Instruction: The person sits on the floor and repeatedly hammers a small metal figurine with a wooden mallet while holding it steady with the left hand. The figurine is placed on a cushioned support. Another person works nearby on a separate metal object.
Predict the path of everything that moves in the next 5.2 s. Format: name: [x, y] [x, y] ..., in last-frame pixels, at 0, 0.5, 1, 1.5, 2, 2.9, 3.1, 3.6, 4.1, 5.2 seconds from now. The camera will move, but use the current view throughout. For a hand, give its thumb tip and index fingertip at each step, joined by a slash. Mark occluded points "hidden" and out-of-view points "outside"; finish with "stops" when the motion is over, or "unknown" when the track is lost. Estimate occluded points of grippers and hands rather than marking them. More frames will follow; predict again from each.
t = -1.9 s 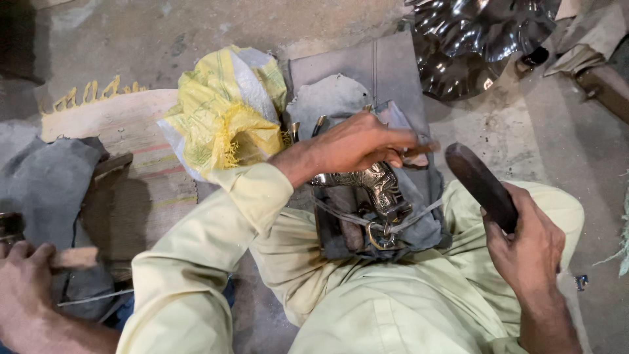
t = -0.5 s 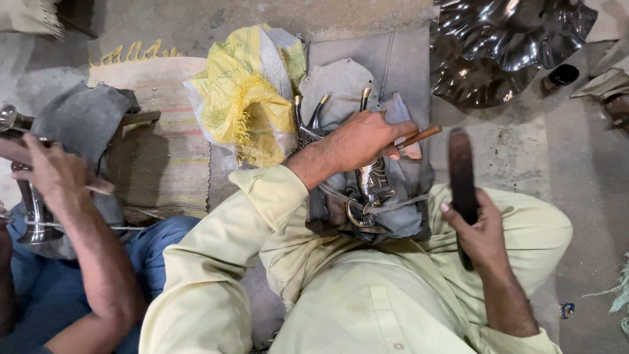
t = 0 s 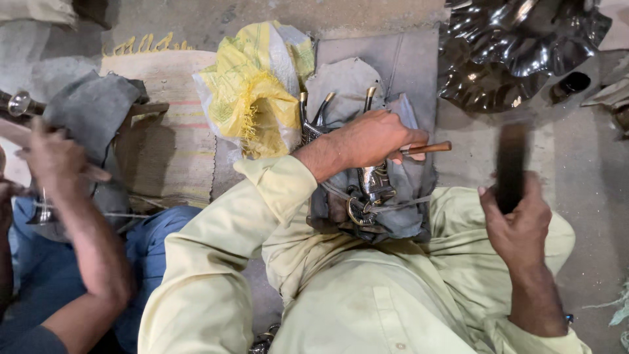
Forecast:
dark wooden mallet stick: [510, 177] [486, 179] [517, 182] [519, 181] [496, 174] [544, 157] [547, 159] [504, 168] [505, 164] [508, 162]
small brown-handled chisel: [425, 148] [423, 151] [425, 148] [423, 146] [422, 144] [418, 147] [419, 147] [414, 147] [413, 147] [409, 151]
left hand: [399, 162]/[420, 143] [401, 162]/[421, 145] [400, 162]/[418, 142] [399, 158]/[417, 140] [397, 157]/[415, 140] [398, 160]/[415, 143] [399, 159]/[412, 144] [389, 158]/[406, 144] [391, 157]/[400, 147] [380, 159]/[402, 148]
right hand: [477, 193]/[498, 176] [481, 193]/[503, 181] [489, 193]/[514, 179] [491, 190]/[509, 174] [492, 187]/[513, 175] [506, 175]/[524, 160] [510, 174]/[531, 158] [515, 177]/[530, 159] [518, 176]/[531, 157] [519, 177]/[534, 155]

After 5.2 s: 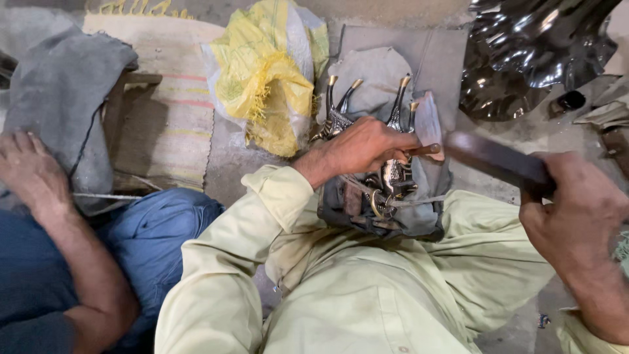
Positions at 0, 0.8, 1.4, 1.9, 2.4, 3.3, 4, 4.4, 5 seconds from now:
dark wooden mallet stick: [519, 169] [513, 164] [483, 210] [479, 204] [458, 108] [456, 33] [466, 60] [468, 65] [472, 69]
small brown-handled chisel: [423, 150] [421, 151] [306, 125] [359, 99] [363, 98] [372, 103] [379, 114] [380, 117] [380, 121]
left hand: [391, 156]/[417, 147] [401, 161]/[411, 151] [328, 143]/[320, 126] [378, 121]/[369, 100] [381, 114]/[364, 108] [387, 122]/[376, 108] [388, 129]/[376, 116] [388, 131]/[377, 119] [383, 136]/[377, 120]
right hand: [528, 184]/[546, 164] [531, 179]/[539, 152] [456, 212]/[464, 201] [460, 207]/[459, 192] [456, 140]/[465, 112] [467, 57]/[448, 28] [488, 74]/[470, 45] [497, 83]/[475, 50] [498, 84]/[477, 50]

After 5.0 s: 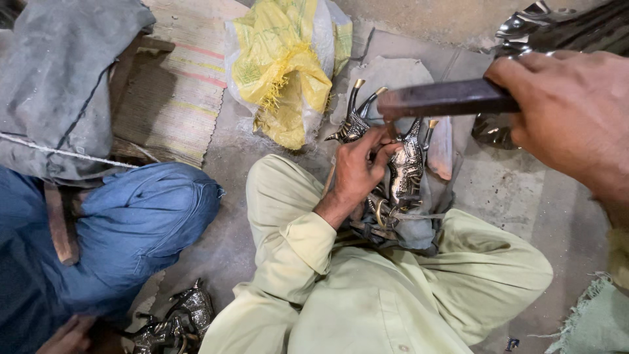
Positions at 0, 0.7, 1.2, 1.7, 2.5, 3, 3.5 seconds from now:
dark wooden mallet stick: [493, 95] [496, 102] [499, 108] [469, 113] [491, 50] [494, 80] [498, 79]
small brown-handled chisel: [391, 130] [393, 133] [365, 134] [376, 113] [378, 114] stops
left hand: [392, 145]/[389, 128] [394, 148]/[392, 130] [380, 139]/[377, 128] [392, 127]/[376, 120] [392, 127]/[376, 122] [393, 128]/[376, 121] [396, 127]/[380, 116]
right hand: [515, 114]/[501, 77] [514, 122]/[511, 90] [515, 129]/[511, 95] [472, 137]/[478, 103] [492, 73]/[485, 32] [497, 87]/[481, 63] [508, 96]/[499, 61]

